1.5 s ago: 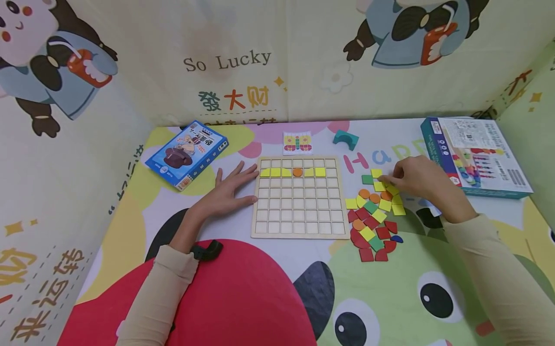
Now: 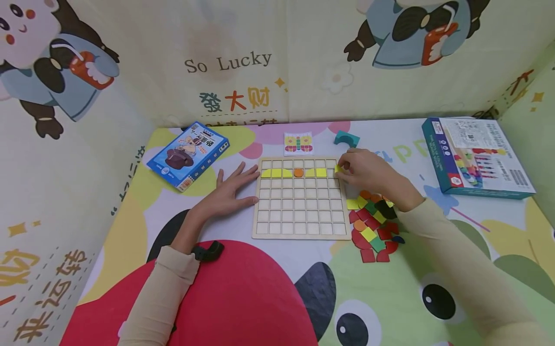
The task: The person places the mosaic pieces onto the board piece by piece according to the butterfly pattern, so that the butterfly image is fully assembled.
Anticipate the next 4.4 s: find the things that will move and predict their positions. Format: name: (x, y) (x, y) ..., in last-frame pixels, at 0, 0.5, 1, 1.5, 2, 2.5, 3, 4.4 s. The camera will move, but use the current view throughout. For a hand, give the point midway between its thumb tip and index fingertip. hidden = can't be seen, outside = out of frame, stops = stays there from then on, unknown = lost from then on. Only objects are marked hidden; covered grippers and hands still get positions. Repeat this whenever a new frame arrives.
yellow square tile: (352, 204) (352, 204) (352, 204) (351, 203) (352, 200) (323, 185) (275, 181) (265, 183)
right hand: (339, 174) (332, 177) (341, 176) (353, 207) (354, 206) (325, 191) (277, 184) (301, 186)

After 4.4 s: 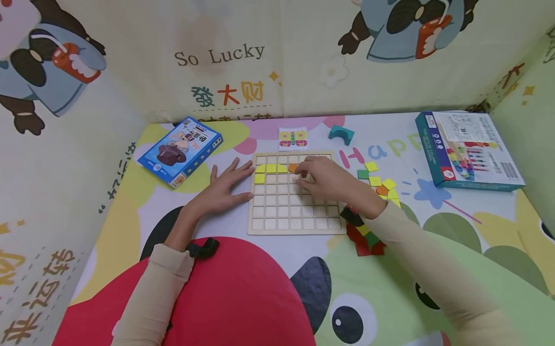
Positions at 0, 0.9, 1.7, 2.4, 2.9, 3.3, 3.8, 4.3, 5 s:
orange round tile: hidden (361, 184) (316, 176) (272, 177) stops
right hand: (295, 181) (359, 191) (314, 182) (269, 181) (269, 182) (286, 179) (329, 180) (367, 178) (375, 169)

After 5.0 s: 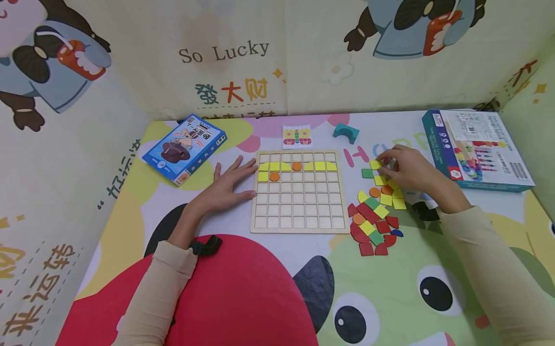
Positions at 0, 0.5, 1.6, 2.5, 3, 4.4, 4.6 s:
yellow square tile: (376, 164) (372, 163) (291, 175) (286, 176) stops
green square tile: (367, 173) (367, 173) (367, 173) (367, 173) hidden (344, 167) (329, 167)
right hand: (380, 168) (377, 166) (294, 178) (289, 179) (335, 168) (350, 172) (335, 171)

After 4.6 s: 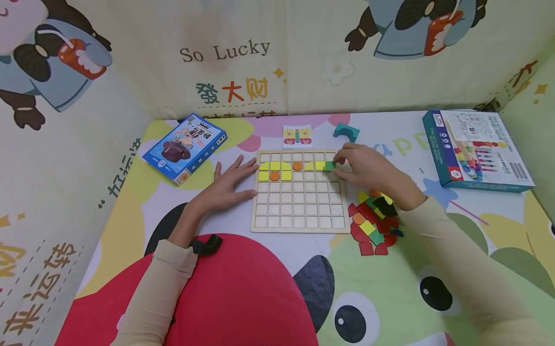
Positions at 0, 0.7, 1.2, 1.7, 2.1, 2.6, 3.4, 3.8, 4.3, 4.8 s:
green square tile: (330, 166) (299, 175) stops
yellow square tile: (380, 180) (380, 180) (380, 180) (380, 180) (380, 180) (380, 180) (378, 175) (372, 172) (330, 172) (310, 174)
right hand: (336, 171) (302, 179) (299, 179) (310, 176) (350, 171) (381, 179) (381, 181) (373, 178) (331, 177) (310, 179)

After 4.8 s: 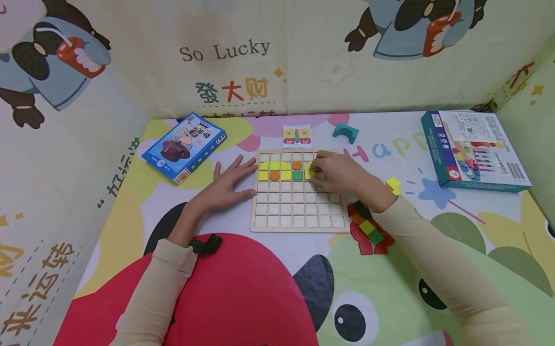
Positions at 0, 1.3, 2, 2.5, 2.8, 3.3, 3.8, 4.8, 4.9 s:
orange round tile: hidden hidden (374, 189) (362, 180) (333, 174) (320, 174) stops
right hand: (310, 179) (355, 182) (374, 197) (361, 187) (334, 180) (319, 180) (321, 181) (400, 182) (400, 183)

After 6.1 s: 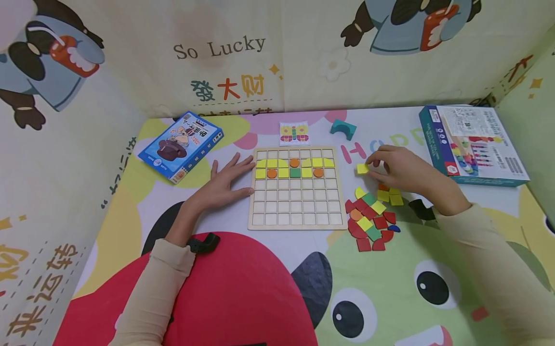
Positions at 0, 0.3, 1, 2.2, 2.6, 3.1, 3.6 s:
yellow square tile: (362, 169) (338, 169) (330, 173) stops
yellow quarter-circle tile: (360, 192) (360, 192) (360, 192) (356, 187) (354, 185) stops
right hand: (369, 173) (344, 174) (335, 177) (355, 193) stops

